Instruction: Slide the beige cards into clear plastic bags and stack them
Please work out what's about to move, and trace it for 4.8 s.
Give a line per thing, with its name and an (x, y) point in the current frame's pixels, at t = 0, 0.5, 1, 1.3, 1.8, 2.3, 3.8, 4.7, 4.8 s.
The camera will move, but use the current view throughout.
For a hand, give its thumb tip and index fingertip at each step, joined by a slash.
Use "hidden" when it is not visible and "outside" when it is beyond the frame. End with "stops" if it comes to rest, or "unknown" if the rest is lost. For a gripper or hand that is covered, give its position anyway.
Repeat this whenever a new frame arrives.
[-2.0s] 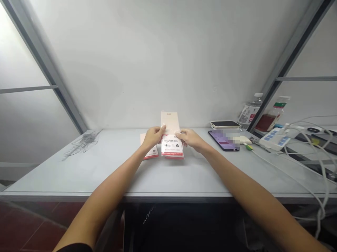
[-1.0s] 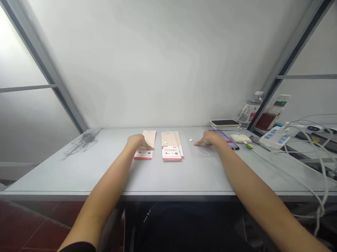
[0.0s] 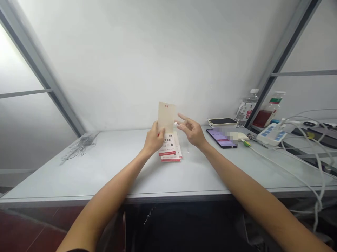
beige card with red edge: (167, 127) (167, 129) (167, 128) (165, 128) (165, 126) (164, 126) (175, 130) stops
clear plastic bag: (183, 133) (188, 126) (184, 128) (184, 130) (181, 129) (178, 129) (175, 130) stops
left hand: (164, 129)/(164, 124) (166, 127)/(161, 117) (162, 125)/(157, 115) (162, 125)/(157, 114) (161, 124)/(157, 113) (161, 124)/(156, 113) (171, 133)/(162, 134) (164, 123)/(168, 133) (166, 125)/(169, 135)
right hand: (181, 126)/(186, 130) (189, 123)/(178, 117) (184, 126)/(176, 124) (183, 126)/(174, 124) (181, 126)/(171, 127) (179, 124)/(168, 132) (174, 131)/(170, 133) (176, 128)/(174, 131) (175, 129)/(173, 132)

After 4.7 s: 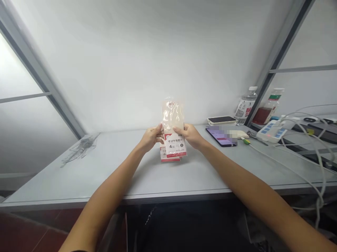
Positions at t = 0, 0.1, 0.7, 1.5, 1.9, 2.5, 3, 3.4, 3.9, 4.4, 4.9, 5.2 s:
beige card with red edge: (174, 129) (172, 130) (170, 134) (169, 148) (169, 148) (172, 135) (172, 134) (171, 131) (172, 129) (163, 128) (146, 135) (142, 144)
clear plastic bag: (174, 127) (172, 129) (170, 132) (169, 147) (169, 147) (172, 134) (172, 134) (171, 130) (172, 128) (177, 129) (195, 141) (195, 142)
left hand: (162, 123)/(167, 133) (164, 125)/(167, 135) (167, 129)/(167, 138) (163, 137)/(155, 144) (168, 146)/(161, 148) (167, 137)/(165, 140) (166, 131)/(164, 139) (160, 126)/(159, 134) (161, 132)/(163, 131) (156, 124)/(155, 130) (142, 129)/(141, 129) (142, 137)/(138, 138)
right hand: (174, 128)/(173, 131) (173, 129)/(171, 132) (171, 132)/(169, 134) (175, 138)/(181, 140) (175, 146)/(182, 149) (168, 139)/(167, 140) (169, 138)/(167, 139) (170, 135)/(165, 135) (170, 133)/(168, 129) (175, 124)/(174, 130) (190, 130)/(191, 127) (193, 137)/(197, 133)

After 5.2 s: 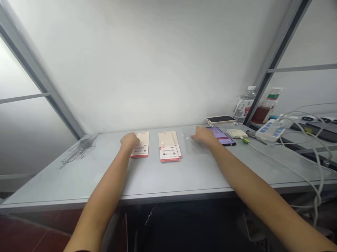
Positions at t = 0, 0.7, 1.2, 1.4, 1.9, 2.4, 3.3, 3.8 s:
beige card with red edge: (168, 147) (166, 141) (173, 136) (171, 138) (172, 140) (171, 131) (150, 132) (142, 145)
clear plastic bag: (168, 147) (166, 140) (174, 136) (171, 137) (173, 139) (171, 130) (191, 134) (196, 143)
left hand: (141, 137)/(137, 138) (160, 142)/(159, 146) (169, 135)/(165, 141) (167, 134)/(164, 141) (165, 131)/(162, 140) (158, 130)/(157, 132) (144, 127)/(142, 131) (158, 137)/(152, 140)
right hand: (192, 137)/(197, 133) (170, 139)/(171, 136) (169, 134)/(167, 137) (168, 135)/(167, 140) (170, 134)/(168, 139) (173, 126)/(172, 131) (186, 124)/(187, 127) (194, 132)/(200, 133)

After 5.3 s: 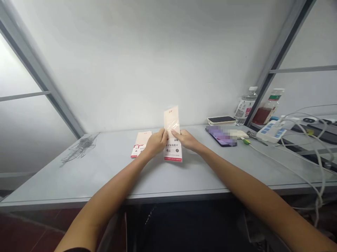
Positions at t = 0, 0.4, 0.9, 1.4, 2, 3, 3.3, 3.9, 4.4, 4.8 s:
beige card with red edge: (173, 134) (175, 135) (173, 131) (173, 132) (158, 133) (146, 144) (145, 144) (151, 138) (142, 143) (143, 144)
clear plastic bag: (173, 133) (175, 134) (173, 130) (173, 131) (186, 136) (197, 141) (197, 142) (191, 131) (189, 137) (187, 134)
left hand: (166, 132)/(164, 139) (168, 131)/(165, 138) (159, 128)/(160, 134) (163, 129)/(163, 130) (152, 128)/(152, 133) (152, 138)/(142, 138) (152, 142)/(142, 145) (148, 132)/(147, 135) (140, 138)/(136, 137) (141, 139)/(136, 139)
right hand: (170, 135)/(171, 142) (171, 131)/(172, 140) (173, 129)/(172, 133) (172, 129)/(170, 132) (183, 126)/(184, 129) (190, 132)/(192, 131) (191, 139)/(200, 137) (191, 126)/(194, 127) (187, 129)/(191, 129) (185, 128)/(188, 130)

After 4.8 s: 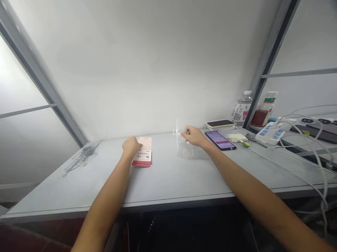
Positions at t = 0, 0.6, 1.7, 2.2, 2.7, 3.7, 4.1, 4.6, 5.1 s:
beige card with red edge: (143, 150) (143, 151) (161, 139) (155, 131) (160, 143) stops
clear plastic bag: (185, 140) (183, 141) hidden (173, 122) (180, 138) (180, 143) (181, 143) (179, 142) (178, 146)
left hand: (142, 146)/(137, 146) (147, 150)/(139, 149) (156, 130)/(157, 131) (151, 124)/(151, 124) (156, 135)/(156, 136) (155, 135)/(156, 137) (155, 134)/(154, 137) stops

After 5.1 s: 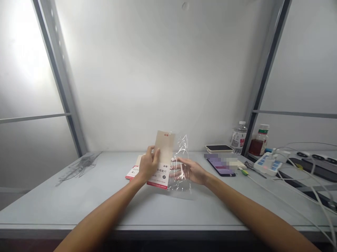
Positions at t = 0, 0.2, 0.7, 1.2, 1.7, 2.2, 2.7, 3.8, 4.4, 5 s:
beige card with red edge: (162, 160) (163, 160) (164, 163) (163, 165) (161, 160) (160, 159) (164, 162) (172, 165) (175, 165) (175, 168)
left hand: (159, 151)/(158, 151) (159, 151)/(159, 151) (161, 153)/(160, 153) (161, 153)/(160, 154) (157, 149)/(157, 151) (156, 149)/(156, 151) (159, 151)/(159, 150) (170, 165)/(162, 165) (169, 161)/(163, 165) (170, 165)/(165, 169)
right hand: (178, 158)/(173, 162) (178, 159)/(173, 163) (176, 163)/(171, 166) (174, 167)/(172, 168) (176, 163)/(171, 164) (174, 169)/(169, 168) (172, 170)/(167, 172) (173, 165)/(171, 166) (175, 164)/(171, 164) (174, 166)/(171, 169)

